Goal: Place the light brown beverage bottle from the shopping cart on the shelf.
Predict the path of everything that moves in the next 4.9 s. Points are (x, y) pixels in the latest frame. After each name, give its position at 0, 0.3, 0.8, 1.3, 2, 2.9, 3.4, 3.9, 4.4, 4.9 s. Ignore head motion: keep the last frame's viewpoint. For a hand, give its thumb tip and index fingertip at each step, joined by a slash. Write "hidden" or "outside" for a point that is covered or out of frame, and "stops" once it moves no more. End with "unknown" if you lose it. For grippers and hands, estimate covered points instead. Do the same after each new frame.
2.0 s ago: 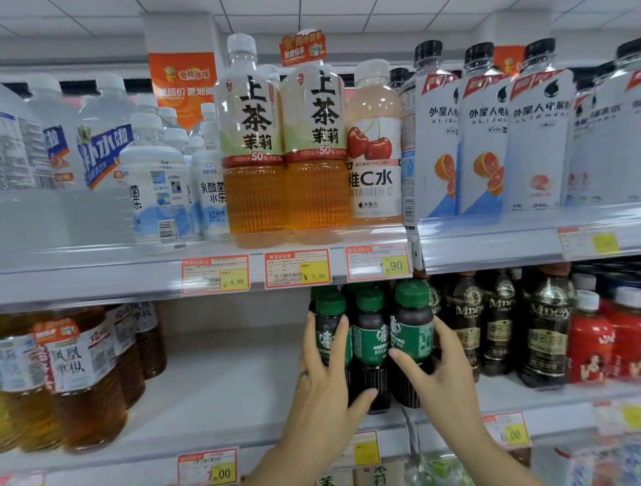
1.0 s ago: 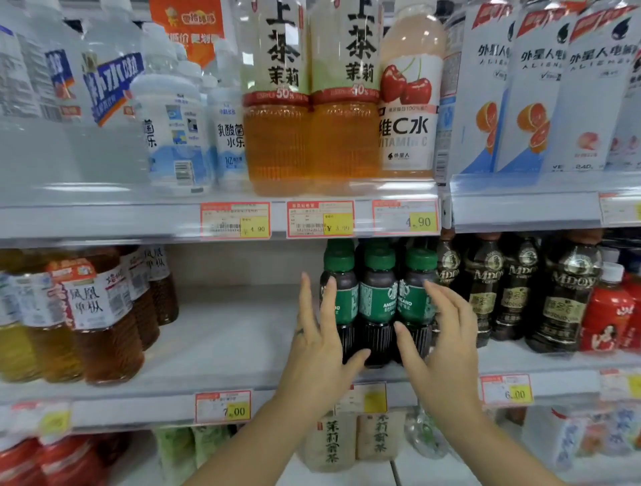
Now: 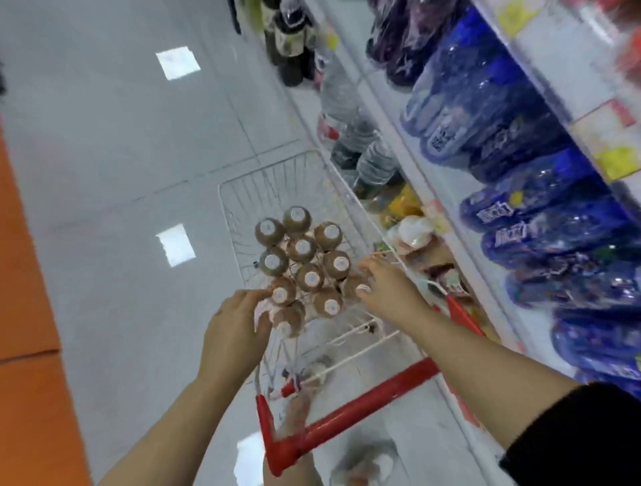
light brown bottle with white cap: (355, 289) (351, 289) (360, 282) (407, 294) hidden hidden hidden hidden hidden hidden
light brown bottle with white cap: (281, 293) (281, 293) (280, 284) (288, 281) hidden hidden hidden hidden hidden hidden
left hand: (264, 313)/(268, 291) (260, 312)/(265, 296) (290, 300)/(289, 286) (309, 287)/(302, 278) unknown
right hand: (355, 286)/(353, 266) (341, 302)/(345, 294) (360, 291)/(364, 285) (404, 296)/(407, 286) unknown

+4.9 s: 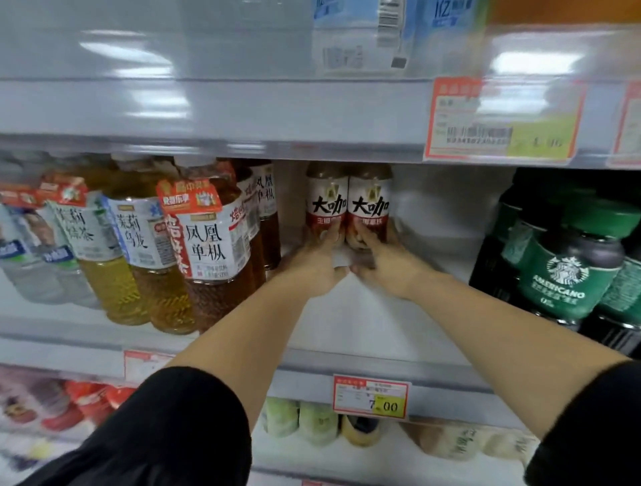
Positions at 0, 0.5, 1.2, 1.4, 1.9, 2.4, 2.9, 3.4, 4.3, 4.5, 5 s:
light brown bottle with white cap: (370, 203) (363, 208) hidden hidden hidden hidden hidden hidden (406, 216) (406, 216) hidden
light brown bottle with white cap: (327, 202) (323, 206) hidden hidden hidden hidden hidden hidden (363, 207) (363, 207) hidden
light brown bottle with white cap: outside outside outside outside outside outside outside outside (480, 301) (436, 281) (405, 261)
light brown bottle with white cap: outside outside outside outside outside outside outside outside (365, 294) (350, 282) (351, 261)
left hand: (348, 262)/(335, 211) (344, 252)/(323, 201) outside outside outside outside outside outside (375, 257)/(365, 241) (337, 221)/(328, 191) (365, 170)/(332, 144)
right hand: (349, 264)/(356, 210) (346, 256)/(351, 208) outside outside outside outside outside outside (498, 240)/(505, 208) (438, 197)/(455, 196) (377, 293)/(407, 242)

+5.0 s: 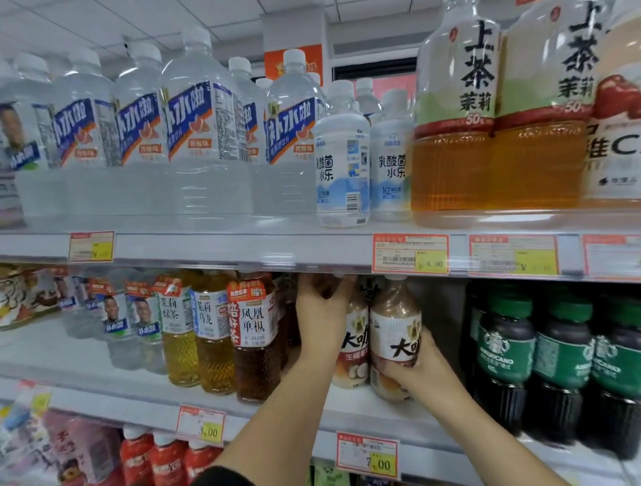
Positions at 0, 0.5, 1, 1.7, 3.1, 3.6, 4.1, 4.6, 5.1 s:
light brown bottle with white cap: (395, 338) (394, 329) (376, 312) (371, 305) hidden hidden hidden hidden (376, 291)
light brown bottle with white cap: (350, 336) (346, 325) (334, 308) (332, 302) hidden hidden hidden hidden (227, 378)
left hand: (354, 272)/(334, 256) (358, 343)/(326, 308) (344, 329)/(314, 305) (354, 326)/(331, 304) outside outside outside outside outside
right hand: (371, 362)/(395, 322) (375, 366)/(395, 330) (362, 340)/(384, 317) (354, 337)/(376, 309) outside outside outside outside outside

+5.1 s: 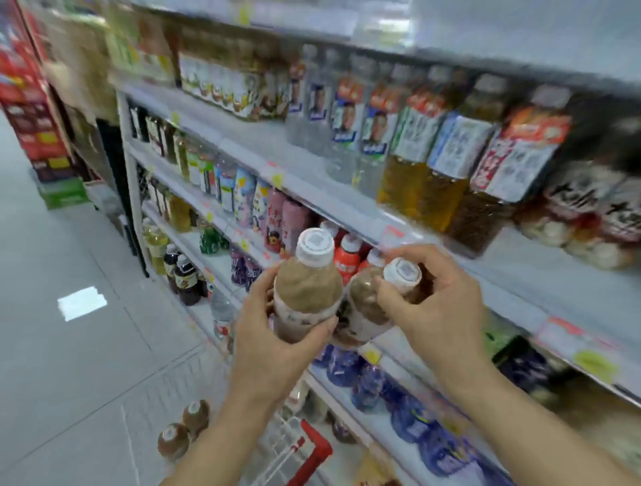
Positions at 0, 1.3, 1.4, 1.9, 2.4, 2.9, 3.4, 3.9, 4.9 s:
light brown bottle with white cap: (307, 291) (550, 202) (547, 198) (574, 198) outside outside outside outside hidden
light brown bottle with white cap: (373, 301) (614, 223) (608, 222) (608, 201) outside (599, 200) (583, 207) (580, 209) hidden
left hand: (339, 326)/(297, 271) (554, 251)/(545, 169) (554, 247)/(545, 165) (579, 258)/(568, 170) outside (604, 246)/(569, 166) (574, 241)/(554, 176) (579, 239)/(554, 179) (186, 429)/(195, 414)
right hand: (376, 285)/(379, 261) (587, 221)/outside (562, 241)/(635, 197) (592, 230)/(639, 188) outside (637, 285)/outside (620, 265)/outside (606, 260)/outside (254, 388)/(249, 382)

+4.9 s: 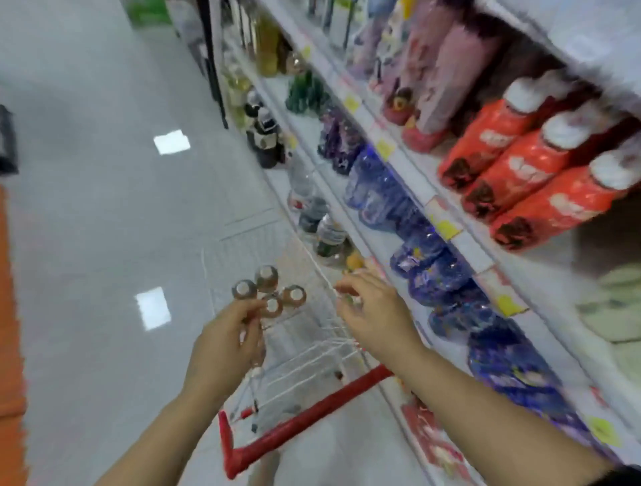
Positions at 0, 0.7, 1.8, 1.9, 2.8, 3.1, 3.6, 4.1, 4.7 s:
light brown bottle with white cap: (270, 306) (259, 306) (215, 295) (214, 297) hidden hidden hidden hidden hidden
left hand: (258, 319)/(269, 306) (226, 356)/(229, 342) (238, 317)/(210, 292) (238, 320)/(209, 294) unknown
right hand: (340, 302)/(334, 291) (266, 315)/(267, 302) (291, 301)/(286, 295) (288, 298)/(284, 295) unknown

